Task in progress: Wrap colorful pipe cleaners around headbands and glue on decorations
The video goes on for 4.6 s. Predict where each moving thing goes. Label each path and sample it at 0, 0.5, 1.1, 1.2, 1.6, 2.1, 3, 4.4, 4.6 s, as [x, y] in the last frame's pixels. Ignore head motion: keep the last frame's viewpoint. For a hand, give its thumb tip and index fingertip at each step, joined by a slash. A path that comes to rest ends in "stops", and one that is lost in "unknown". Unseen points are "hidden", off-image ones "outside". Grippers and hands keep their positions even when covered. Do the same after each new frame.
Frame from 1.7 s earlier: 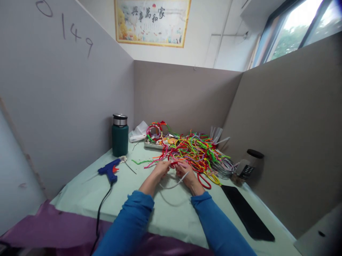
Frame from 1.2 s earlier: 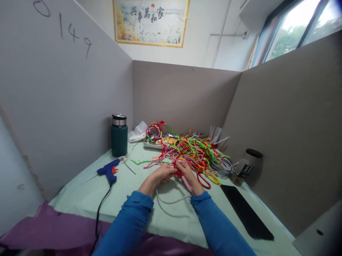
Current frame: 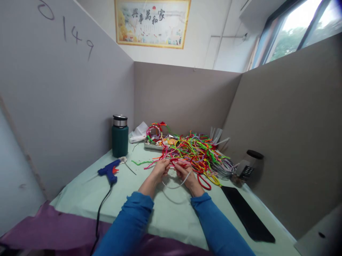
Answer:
white headband partly wrapped in pink: [176, 178] [177, 178] [174, 178] [174, 177] [174, 187] [175, 187] [176, 177] [175, 188] [176, 187]
red pipe cleaner: [176, 161] [175, 161] [175, 162] [176, 162] [177, 171] [180, 170] [176, 161] [179, 171] [180, 169]
left hand: [173, 159]/[168, 165] [174, 164]/[176, 163] [172, 161]/[171, 167] [172, 162]/[172, 167] [174, 172]/[173, 175] [180, 168]/[176, 174] [172, 160]/[170, 164] [177, 169]/[172, 171] [178, 170]/[173, 171]

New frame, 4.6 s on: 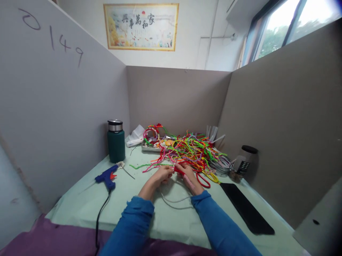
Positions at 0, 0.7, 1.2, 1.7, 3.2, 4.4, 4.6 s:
white headband partly wrapped in pink: [176, 188] [175, 179] [176, 179] [174, 178] [175, 186] [175, 180] [175, 180]
red pipe cleaner: [178, 170] [173, 163] [174, 163] [174, 164] [177, 169] [173, 163] [172, 163]
left hand: [177, 171]/[172, 172] [171, 163]/[170, 164] [171, 166]/[173, 162] [169, 165]/[169, 171] [176, 167]/[173, 172] [171, 164]/[172, 163] [171, 165]/[172, 162]

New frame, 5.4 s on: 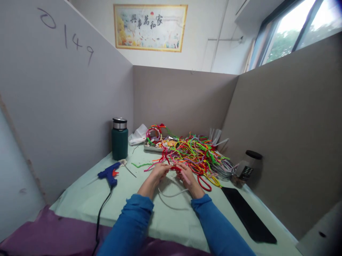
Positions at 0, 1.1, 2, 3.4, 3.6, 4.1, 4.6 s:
left hand: [175, 164]/[169, 170] [174, 162]/[169, 167] [173, 163]/[174, 164] [175, 163]/[169, 168] [174, 162]/[170, 166] [174, 165]/[176, 164] [172, 164]/[169, 171]

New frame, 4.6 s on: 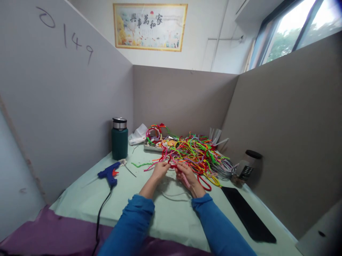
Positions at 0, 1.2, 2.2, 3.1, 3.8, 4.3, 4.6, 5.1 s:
left hand: [172, 164]/[169, 171] [174, 163]/[172, 169] [173, 163]/[173, 167] [171, 164]/[172, 163] [174, 166]/[175, 167] [174, 167]/[171, 172] [172, 169]/[174, 166] [172, 166]/[172, 168]

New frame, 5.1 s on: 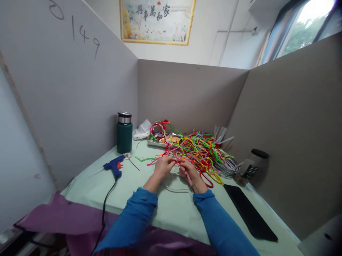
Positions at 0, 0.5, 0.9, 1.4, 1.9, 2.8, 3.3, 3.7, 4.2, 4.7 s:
left hand: [175, 162]/[175, 163] [175, 160]/[169, 166] [171, 159]/[170, 157] [173, 162]/[176, 161] [173, 162]/[177, 162] [174, 164]/[172, 168] [173, 166]/[174, 166] [174, 163]/[174, 165] [173, 160]/[172, 167] [173, 162]/[176, 162]
right hand: [181, 163]/[178, 161] [178, 164]/[179, 168] [179, 162]/[182, 167] [180, 161]/[183, 169] [180, 161]/[183, 169] [181, 163]/[178, 159] [181, 163]/[178, 160] [181, 163]/[179, 162] [178, 164]/[178, 167] [180, 162]/[183, 168]

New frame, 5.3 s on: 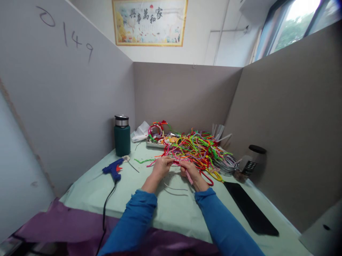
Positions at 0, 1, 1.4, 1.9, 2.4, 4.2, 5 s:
white headband partly wrapped in pink: [176, 177] [177, 178] [176, 178] [177, 178] [177, 179] [148, 157] [171, 171]
red pipe cleaner: [175, 164] [174, 163] [174, 164] [175, 164] [175, 164] [150, 145] [170, 159]
hot pink pipe cleaner: [154, 163] [154, 163] [154, 163] [154, 163] [154, 163] [162, 155] [179, 163]
left hand: [173, 163]/[176, 162] [174, 167]/[174, 169] [172, 166]/[174, 165] [174, 164]/[174, 167] [174, 163]/[172, 170] [151, 146]/[152, 150] [167, 158]/[165, 162]
right hand: [179, 162]/[183, 168] [178, 163]/[181, 168] [178, 163]/[180, 168] [178, 164]/[180, 168] [178, 162]/[180, 168] [162, 154]/[163, 154] [180, 156]/[181, 153]

